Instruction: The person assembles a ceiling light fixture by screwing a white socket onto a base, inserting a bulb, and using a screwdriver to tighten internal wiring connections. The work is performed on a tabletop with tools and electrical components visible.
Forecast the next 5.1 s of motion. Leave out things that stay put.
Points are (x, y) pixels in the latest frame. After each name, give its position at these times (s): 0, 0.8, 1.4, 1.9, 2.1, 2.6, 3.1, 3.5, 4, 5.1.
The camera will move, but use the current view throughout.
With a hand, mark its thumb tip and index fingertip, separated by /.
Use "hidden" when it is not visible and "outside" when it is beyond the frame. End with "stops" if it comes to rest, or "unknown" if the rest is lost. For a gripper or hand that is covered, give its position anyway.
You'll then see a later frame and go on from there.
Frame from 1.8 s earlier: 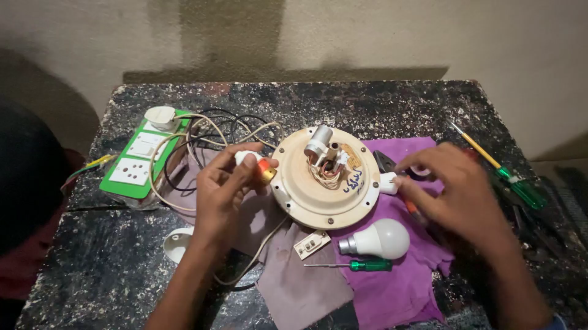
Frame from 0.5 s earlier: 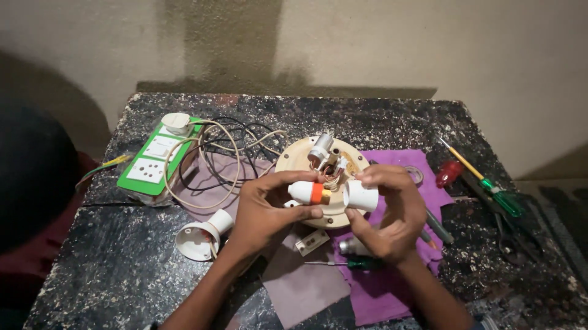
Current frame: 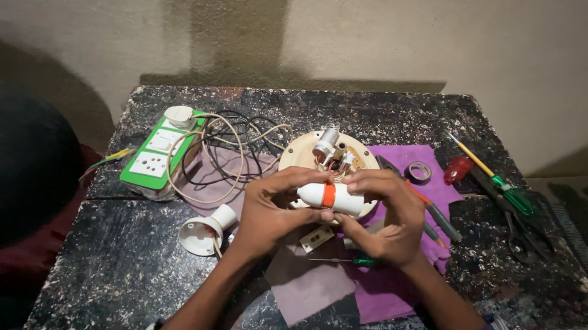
white bulb holder top with orange ring: (317, 194) (323, 202) (315, 191) (318, 195) (321, 192) (317, 193) (319, 188) (324, 193) (330, 194) (322, 184)
left hand: (324, 218)/(329, 178) (327, 224)/(336, 186) (321, 213)/(326, 176) (317, 214)/(330, 179) (319, 216)/(330, 182) (319, 213)/(326, 181) (320, 204)/(326, 173) (319, 210)/(337, 183) (325, 201)/(323, 153) (320, 199)/(329, 170)
right hand: (341, 216)/(356, 185) (351, 209)/(357, 171) (342, 219)/(347, 179) (343, 217)/(342, 183) (350, 199)/(339, 189) (348, 214)/(355, 189) (339, 210)/(348, 179) (350, 202)/(345, 193) (370, 191)/(341, 199) (349, 196)/(336, 187)

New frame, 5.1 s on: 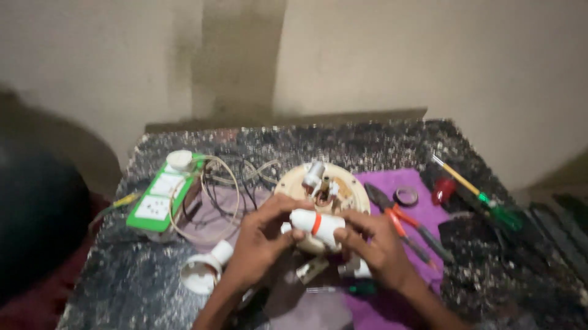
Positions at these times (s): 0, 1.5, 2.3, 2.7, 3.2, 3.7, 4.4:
white bulb holder top with orange ring: (306, 221) (312, 233) (316, 243) (318, 235) (317, 230) stops
white bulb holder sleeve: (332, 229) (337, 239) (342, 243) (344, 238) (342, 236) stops
left hand: (306, 235)/(312, 206) (316, 257)/(313, 212) (318, 257)/(324, 222) (316, 247)/(317, 217) (317, 244)/(309, 208) (316, 237)/(316, 219) (311, 246)/(319, 224)
right hand: (335, 230)/(323, 221) (353, 228)/(325, 242) (354, 222)/(330, 250) (358, 223)/(329, 245) (356, 221)/(328, 242) stops

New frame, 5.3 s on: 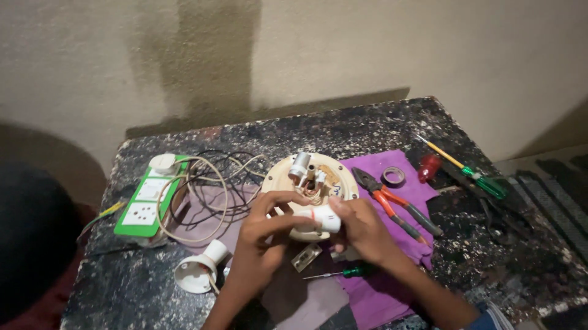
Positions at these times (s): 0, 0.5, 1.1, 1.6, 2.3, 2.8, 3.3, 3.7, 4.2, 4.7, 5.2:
white bulb holder top with orange ring: (305, 216) (307, 215) (297, 213) (303, 215) (299, 219) (303, 225) (294, 216) (293, 217) (342, 157) (373, 161) (373, 161)
white bulb holder sleeve: (328, 218) (330, 218) (319, 217) (325, 217) (323, 222) (324, 226) (316, 219) (313, 221) (362, 159) (388, 164) (388, 164)
red bulb holder cap: (424, 174) (424, 174) (424, 174) (424, 174) (424, 174) (424, 174) (424, 174) (424, 174) (424, 174) (424, 174) (411, 158)
left hand: (288, 238)/(312, 219) (299, 231)/(305, 211) (294, 224)/(299, 205) (287, 220)/(290, 205) (298, 230)/(295, 198) (299, 241)/(303, 208) (295, 225)/(294, 201) (285, 225)/(293, 202) (279, 209)/(284, 193) (288, 212)/(294, 213) (296, 219)/(299, 215)
right hand: (335, 201)/(324, 235) (340, 204)/(321, 226) (329, 207)/(325, 228) (336, 202)/(320, 228) (335, 206)/(317, 229) (337, 207)/(320, 240) (328, 217)/(318, 205) (308, 237)/(311, 215) (353, 174)/(358, 148) (408, 149)/(411, 144) (408, 163)/(420, 149)

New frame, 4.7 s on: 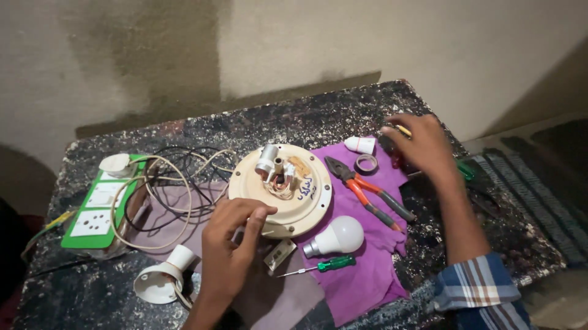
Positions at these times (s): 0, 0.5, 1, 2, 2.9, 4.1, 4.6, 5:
red bulb holder body: (400, 154) (400, 138) (296, 225) (273, 229) (297, 213) (277, 247) stops
red bulb holder cap: (397, 162) (387, 144) (279, 233) (259, 226) (253, 218) (291, 298) stops
left hand: (261, 211)/(269, 210) (271, 218)/(274, 213) (297, 251)/(284, 213) (272, 229)/(269, 205) (267, 222)/(258, 208) (274, 238)/(265, 243) (268, 232)/(268, 237) (270, 232)/(267, 237)
right hand: (385, 134)/(387, 128) (385, 148)/(396, 133) (310, 239)/(307, 200) (300, 236)/(289, 195) (310, 221)/(303, 185) (299, 250)/(290, 225) (299, 246)/(288, 219) (302, 247)/(291, 219)

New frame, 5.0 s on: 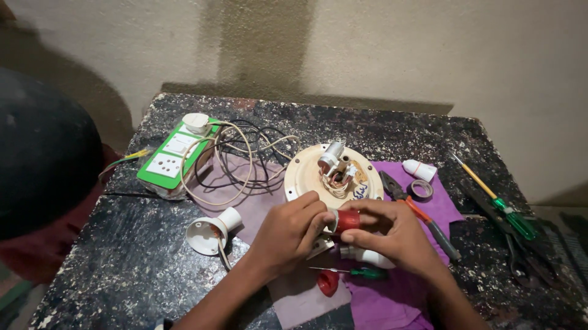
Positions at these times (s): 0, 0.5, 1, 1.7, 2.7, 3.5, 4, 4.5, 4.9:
red bulb holder body: (346, 222) (354, 250) (346, 255) (327, 223) (279, 188) (286, 202) (285, 206) stops
white LED bulb: (374, 256) (374, 256) (374, 256) (374, 256) (389, 215) (331, 216) (322, 216) stops
left hand: (327, 214)/(321, 219) (327, 249)/(377, 230) (326, 222)/(347, 237) (299, 202)/(314, 214) (253, 165)/(272, 162) (276, 168)/(287, 191) (270, 170)/(290, 193) stops
right hand: (350, 240)/(343, 211) (372, 233)/(332, 259) (357, 248)/(328, 250) (386, 221)/(346, 230) (395, 223)/(392, 186) (321, 224)/(330, 204) (305, 239)/(306, 231) (302, 255)/(300, 238) (300, 261)/(300, 236)

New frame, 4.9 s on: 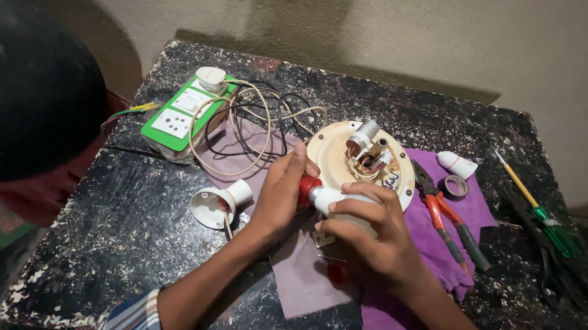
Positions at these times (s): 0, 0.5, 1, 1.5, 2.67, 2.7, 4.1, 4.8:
red bulb holder body: (309, 191) (311, 191) (309, 192) (309, 187) (285, 131) (287, 133) (339, 207) (338, 206)
red bulb holder cap: (338, 273) (338, 273) (338, 273) (338, 273) (338, 273) (338, 273) (365, 213) (363, 210)
white LED bulb: (345, 207) (350, 207) (352, 213) (345, 214) (290, 174) (287, 176) (302, 198) (298, 199)
left hand: (296, 147)/(314, 177) (297, 150)/(313, 176) (291, 154)/(310, 178) (289, 142)/(310, 173) (268, 130)/(299, 126) (268, 131)/(300, 128) (340, 224)/(341, 195) (339, 223)/(336, 195)
right hand: (318, 251)/(323, 225) (330, 227)/(341, 216) (332, 219)/(350, 193) (330, 220)/(352, 191) (347, 306)/(335, 258) (351, 317)/(334, 268) (365, 225)/(366, 195) (373, 225)/(364, 196)

